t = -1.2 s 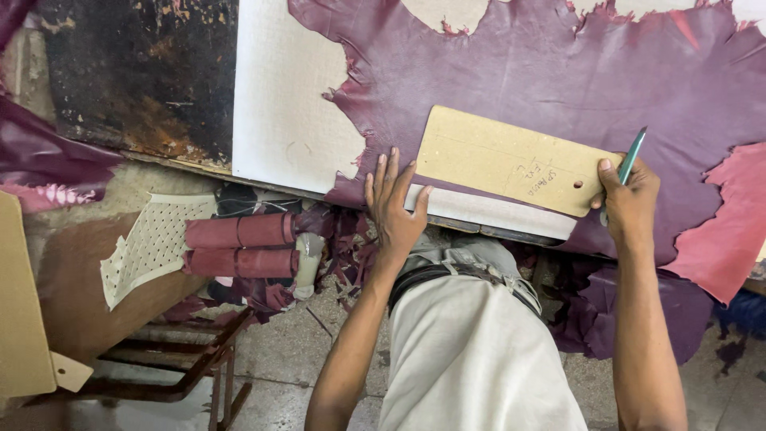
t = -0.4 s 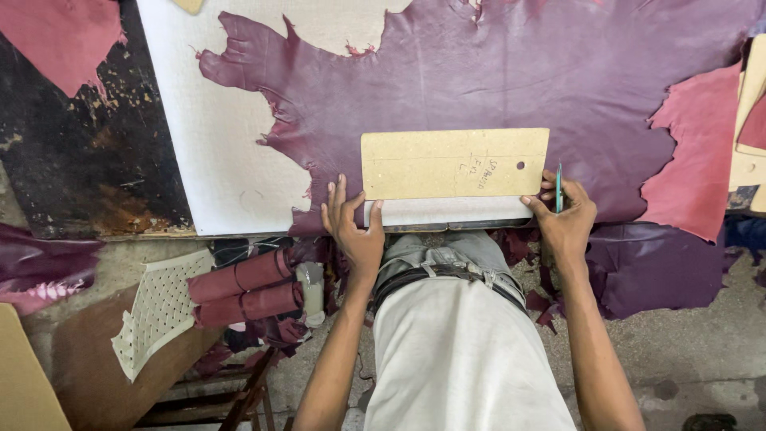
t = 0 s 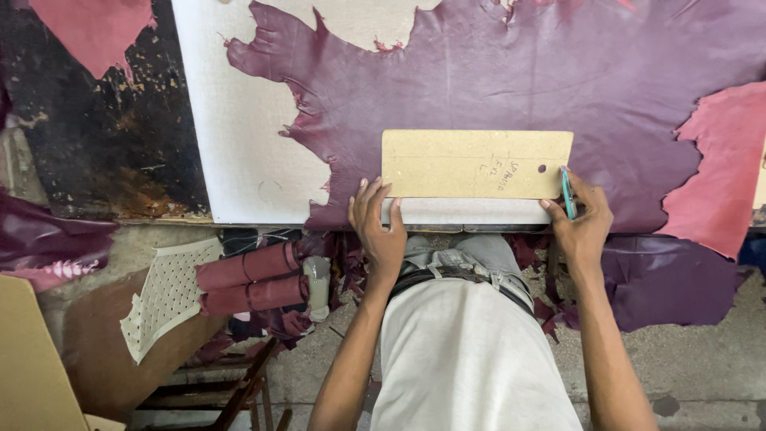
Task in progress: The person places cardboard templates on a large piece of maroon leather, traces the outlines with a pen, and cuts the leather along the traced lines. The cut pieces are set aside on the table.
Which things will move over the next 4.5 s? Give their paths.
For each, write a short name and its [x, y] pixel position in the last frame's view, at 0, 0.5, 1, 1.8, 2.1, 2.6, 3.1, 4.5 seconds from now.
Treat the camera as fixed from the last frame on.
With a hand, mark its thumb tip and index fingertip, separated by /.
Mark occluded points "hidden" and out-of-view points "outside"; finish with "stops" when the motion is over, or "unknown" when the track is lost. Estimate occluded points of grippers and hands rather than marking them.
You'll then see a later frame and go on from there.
tan rectangular cardboard template: [475, 164] [480, 164] [480, 164] [483, 163] [479, 161] [476, 166] [476, 164] [455, 171]
teal pen-shaped cutter: [567, 194] [569, 187] [569, 188] [571, 187] [580, 190] [575, 198] [515, 152] [582, 149]
left hand: [398, 202]/[389, 187] [400, 201]/[395, 192] [398, 212]/[399, 202] [414, 217]/[399, 195] [404, 207]/[382, 182] [398, 205]/[381, 186] [463, 190]/[410, 157] [465, 208]/[405, 153]
right hand: [542, 203]/[565, 172] [545, 202]/[565, 172] [545, 201]/[566, 173] [552, 201]/[569, 171] [554, 201]/[571, 177] [548, 205]/[566, 185] [522, 165]/[523, 143] [596, 164]/[590, 151]

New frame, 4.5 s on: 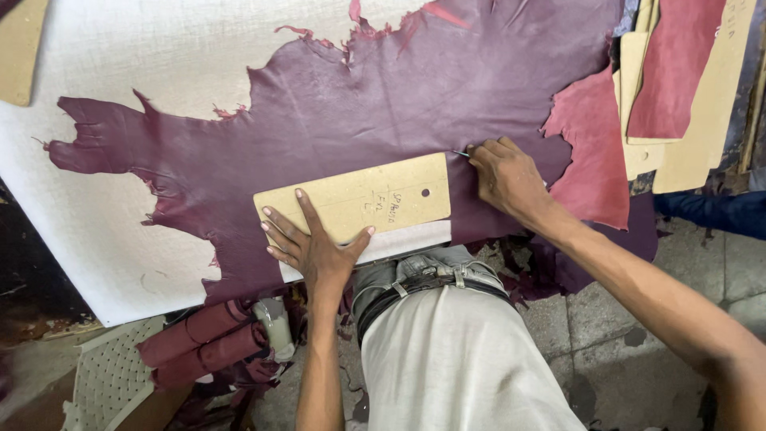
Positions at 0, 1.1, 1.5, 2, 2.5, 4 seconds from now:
tan rectangular cardboard template: [354, 200] [343, 203] [359, 188] [384, 190] [380, 197] [348, 201]
teal pen-shaped cutter: [464, 154] [452, 246] [381, 233] [275, 213] [313, 267] [518, 208]
left hand: [374, 234]/[298, 195] [361, 234]/[281, 195] [327, 191]/[299, 173] [360, 188]/[343, 183] [352, 193]/[335, 189] [351, 229]/[330, 179]
right hand: [481, 166]/[472, 155] [454, 252]/[452, 240] [355, 260]/[354, 244] [271, 211]/[268, 192] [315, 277]/[311, 260] [474, 230]/[449, 205]

